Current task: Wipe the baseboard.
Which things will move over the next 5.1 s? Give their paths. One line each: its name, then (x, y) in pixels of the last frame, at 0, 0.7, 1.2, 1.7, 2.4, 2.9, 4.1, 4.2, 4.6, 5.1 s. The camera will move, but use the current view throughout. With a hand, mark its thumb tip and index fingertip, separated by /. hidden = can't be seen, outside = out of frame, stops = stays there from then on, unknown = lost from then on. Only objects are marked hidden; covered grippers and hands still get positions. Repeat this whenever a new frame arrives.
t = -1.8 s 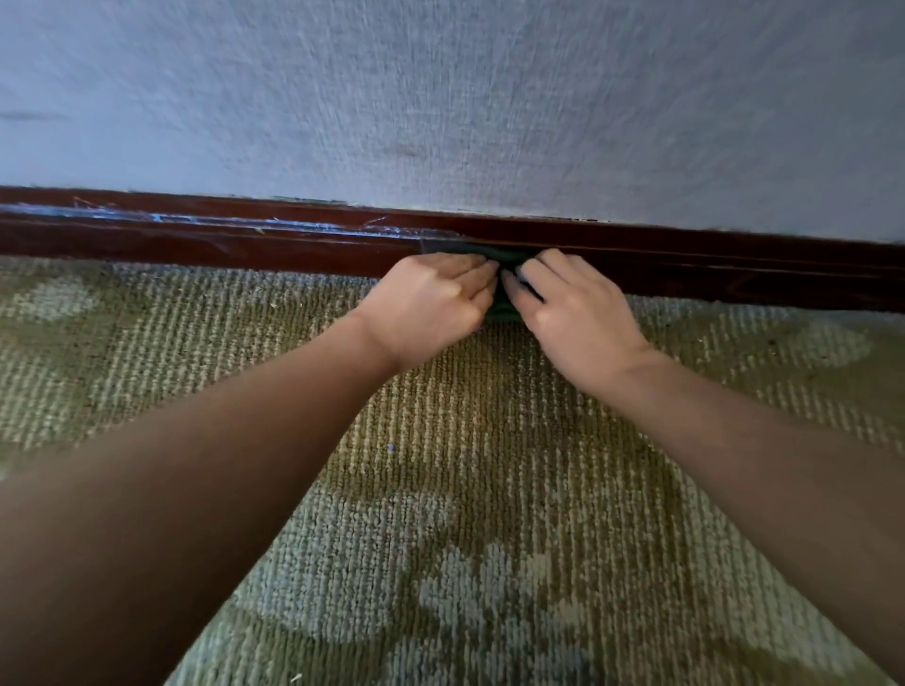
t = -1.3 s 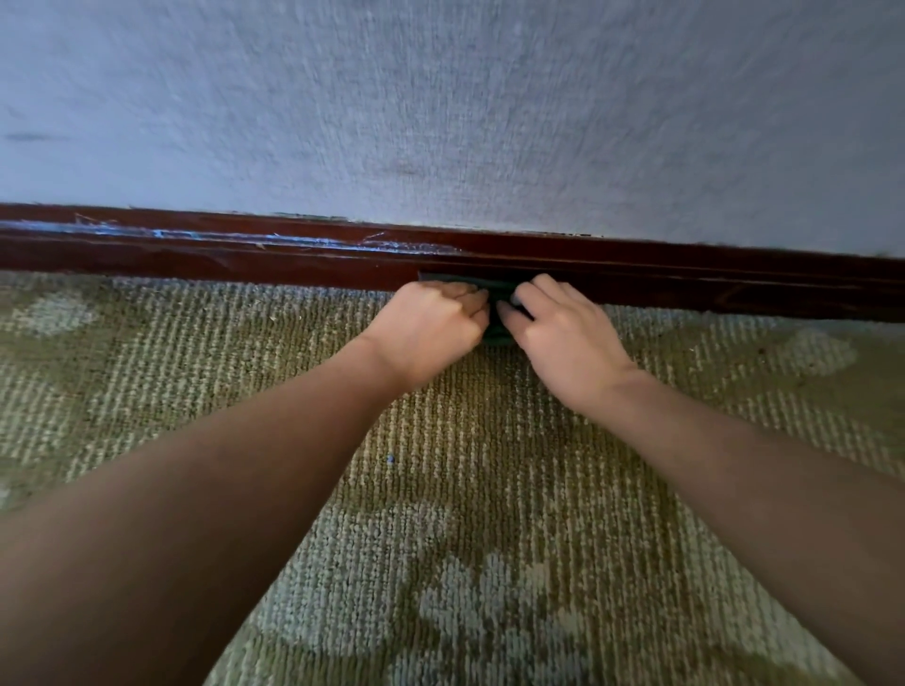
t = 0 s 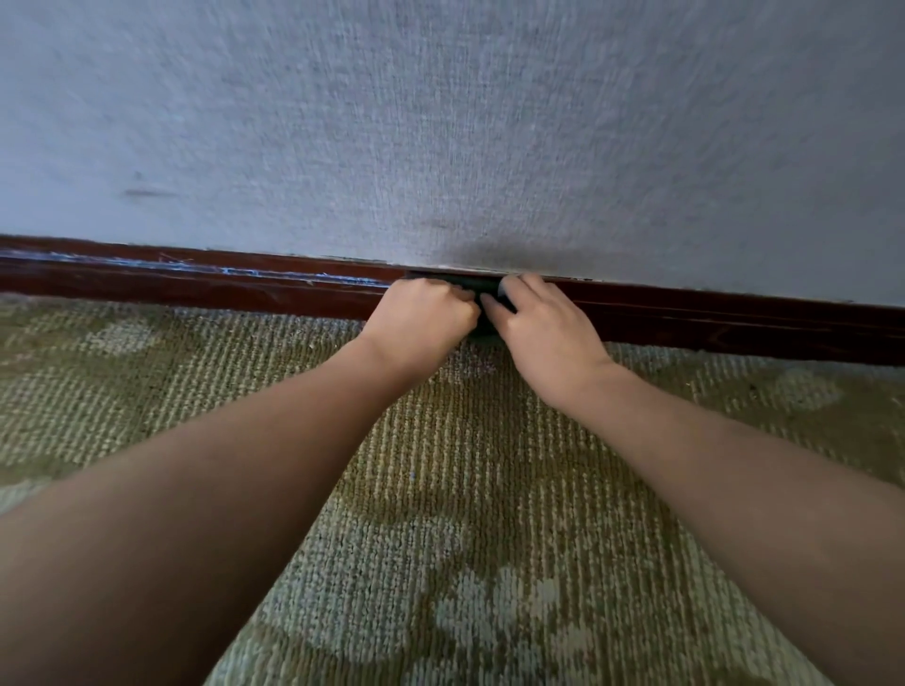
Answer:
dark green cloth: (482, 306) (458, 305) (453, 313) (434, 303) (447, 309) (455, 307) (457, 305) (458, 307) (455, 328) (445, 326)
left hand: (458, 308)/(474, 300) (415, 323)/(430, 317) (409, 328)/(427, 317) (398, 310)/(410, 308) (412, 302)/(433, 290) (426, 301)/(449, 286) (432, 300)/(451, 285) (436, 299)/(450, 287) (426, 333)/(442, 324) (408, 338)/(419, 340)
right hand: (501, 314)/(477, 278) (489, 318)/(460, 273) (481, 323)/(456, 290) (465, 314)/(438, 277) (478, 326)/(462, 304) (500, 325)/(482, 294) (493, 320)/(475, 282) (486, 327)/(478, 298) (481, 340)/(468, 317) (477, 363)/(472, 350)

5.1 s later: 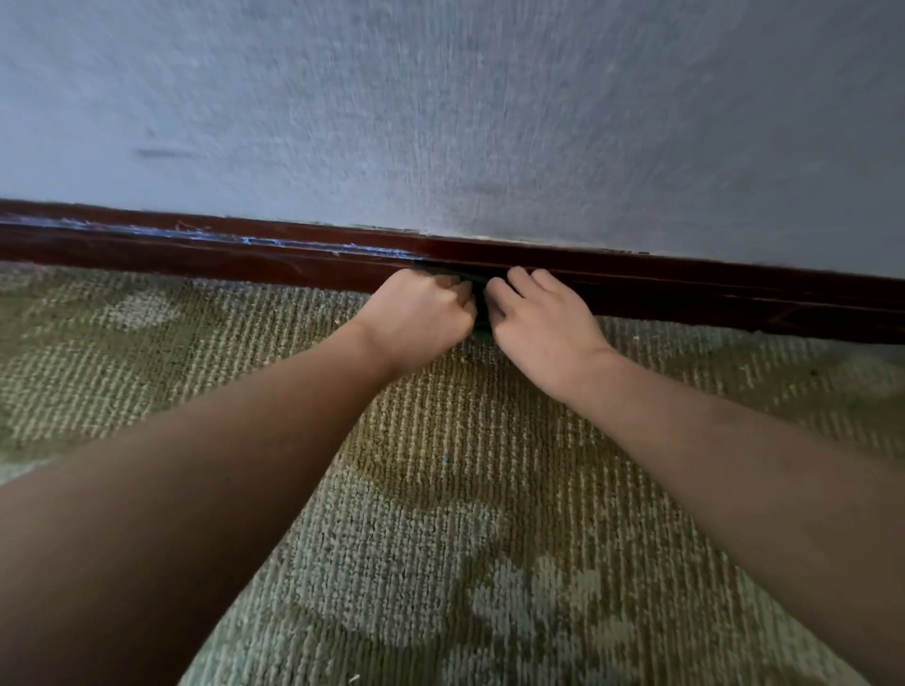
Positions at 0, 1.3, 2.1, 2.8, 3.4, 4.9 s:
dark green cloth: (481, 303) (429, 271) (444, 275) (426, 272) (411, 269) (430, 312)
left hand: (443, 316)/(453, 317) (405, 263)/(422, 256) (415, 271)/(426, 267) (390, 267)/(403, 267) (371, 279)/(399, 257) (393, 307)/(408, 298)
right hand: (514, 342)/(509, 328) (455, 278)/(436, 251) (473, 279)/(451, 246) (456, 284)/(438, 254) (448, 277)/(423, 243) (461, 323)/(446, 300)

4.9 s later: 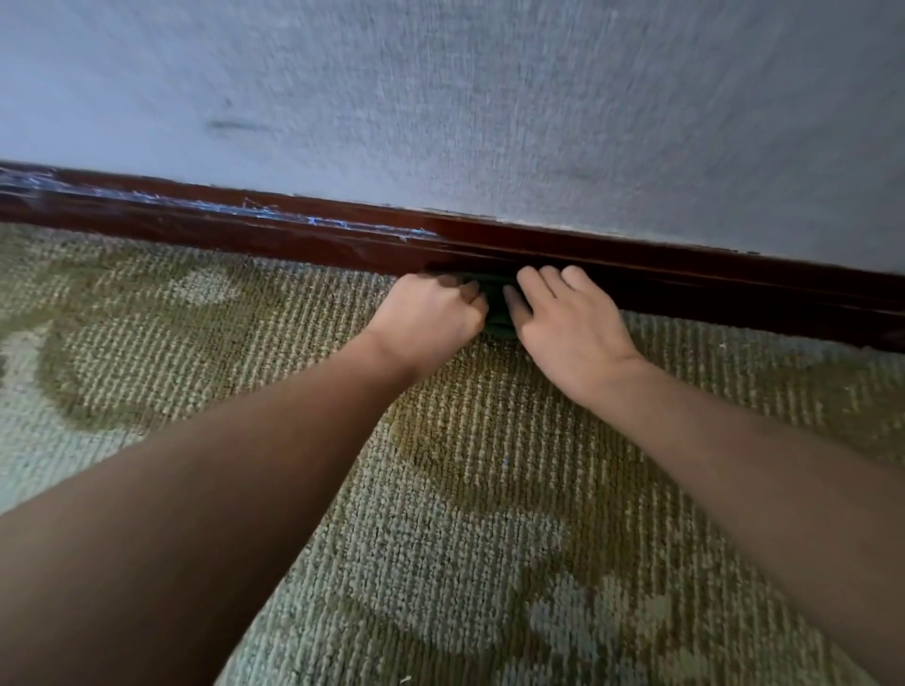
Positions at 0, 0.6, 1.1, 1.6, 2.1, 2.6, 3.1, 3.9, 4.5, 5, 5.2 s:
dark green cloth: (496, 306) (533, 264) (515, 289) (498, 301) (472, 254) (467, 261) (461, 262) (452, 293) (475, 260) (416, 275) (432, 309)
left hand: (461, 299)/(473, 290) (476, 295)/(487, 284) (479, 298)/(475, 307) (445, 317)/(451, 321) (433, 266)/(427, 272) (407, 272)/(425, 271) (397, 293)/(410, 289) (407, 299)/(421, 295) (419, 274)/(427, 273) (380, 276)/(393, 270) (388, 328)/(399, 316)
right hand: (529, 318)/(513, 293) (589, 276)/(565, 244) (561, 290)/(543, 266) (535, 316)/(522, 289) (516, 284)/(506, 263) (500, 266)/(479, 232) (493, 257)/(471, 230) (494, 303)/(458, 263) (516, 277)/(487, 221) (452, 285)/(422, 247) (480, 320)/(436, 272)

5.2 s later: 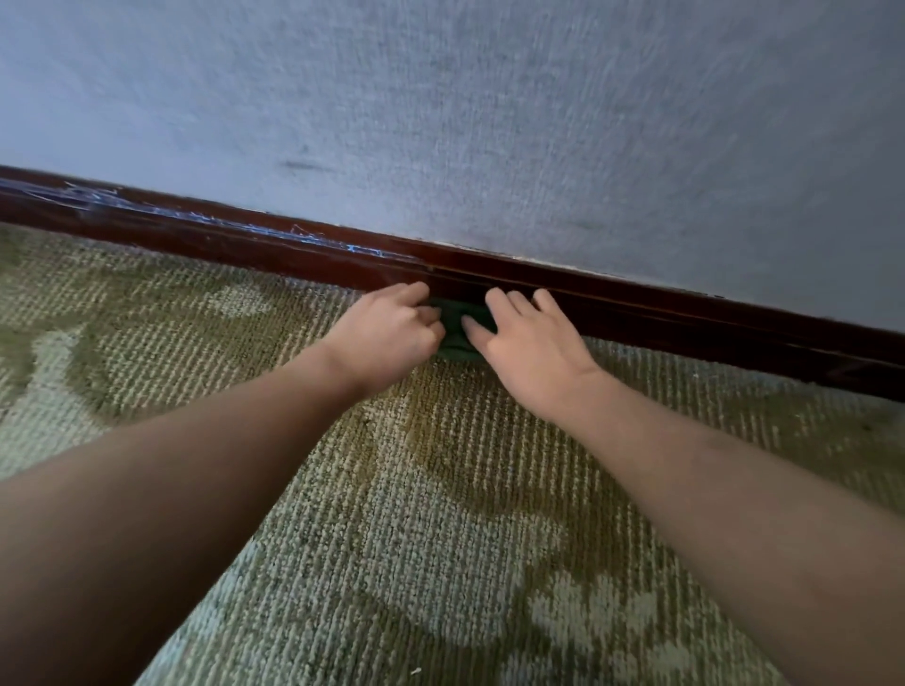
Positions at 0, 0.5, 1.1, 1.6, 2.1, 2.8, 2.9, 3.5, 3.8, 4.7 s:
dark green cloth: (454, 328) (513, 342) (513, 341) (410, 305) (403, 275) (403, 276) (400, 275) (411, 276) (408, 274) (396, 297)
left hand: (415, 343)/(424, 333) (475, 340)/(473, 341) (463, 343)/(476, 348) (379, 319)/(367, 330) (370, 281)/(376, 284) (371, 282)/(380, 290) (375, 280)/(379, 289) (383, 276)/(388, 283) (368, 294)/(382, 287) (354, 315)/(362, 312)
right hand: (496, 340)/(459, 298) (561, 348)/(512, 304) (545, 356)/(518, 318) (449, 330)/(429, 319) (442, 294)/(413, 259) (435, 290)/(430, 270) (431, 288)/(425, 266) (447, 294)/(438, 268) (456, 296)/(441, 266) (432, 309)/(422, 289)

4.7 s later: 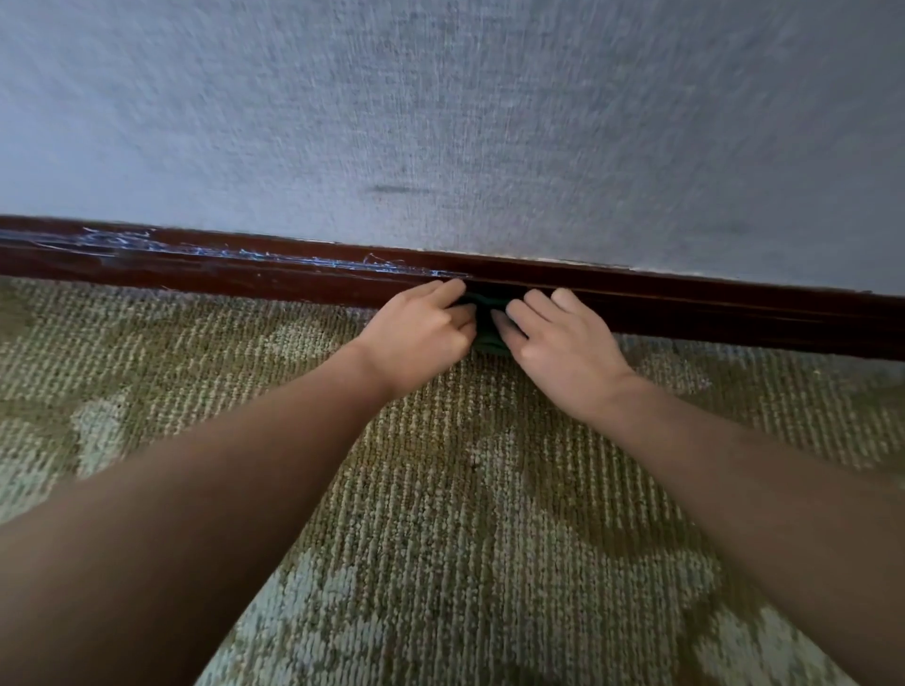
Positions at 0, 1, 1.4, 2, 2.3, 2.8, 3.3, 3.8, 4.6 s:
dark green cloth: (486, 322) (471, 291) (464, 290) (473, 290) (478, 293) (467, 317) (433, 288) (432, 312) (450, 295)
left hand: (441, 348)/(451, 344) (422, 337)/(427, 327) (430, 286)/(448, 283) (443, 304)/(455, 296) (441, 286)/(452, 287) (437, 329)/(444, 322) (394, 286)/(410, 286) (403, 317)/(415, 312) (415, 291)/(433, 283)
right hand: (528, 332)/(513, 310) (510, 317)/(489, 281) (487, 290)/(471, 260) (505, 296)/(480, 261) (523, 312)/(485, 250) (501, 323)/(470, 288) (475, 298)/(444, 248) (471, 317)/(449, 281) (507, 316)/(486, 262)

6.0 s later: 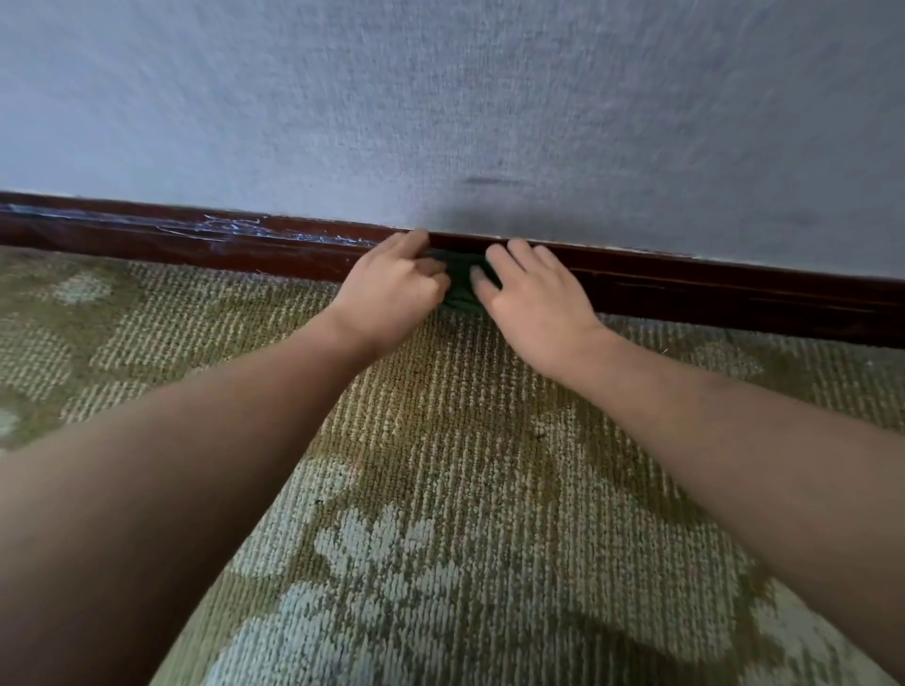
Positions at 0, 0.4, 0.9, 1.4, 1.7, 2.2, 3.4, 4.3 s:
dark green cloth: (461, 280) (459, 270) (462, 290) (470, 281) (463, 297) (465, 301) (442, 300) (447, 289)
left hand: (421, 295)/(430, 284) (417, 269)/(430, 266) (430, 289)/(442, 279) (441, 283)/(439, 287) (430, 318)/(434, 318) (423, 314)/(434, 307) (411, 286)/(421, 283) (417, 290)/(419, 290)
right hand: (504, 292)/(477, 251) (514, 290)/(476, 236) (509, 301)/(478, 259) (511, 292)/(493, 274) (498, 305)/(493, 299) (506, 298)/(478, 264) (484, 303)/(454, 271) (499, 308)/(474, 279)

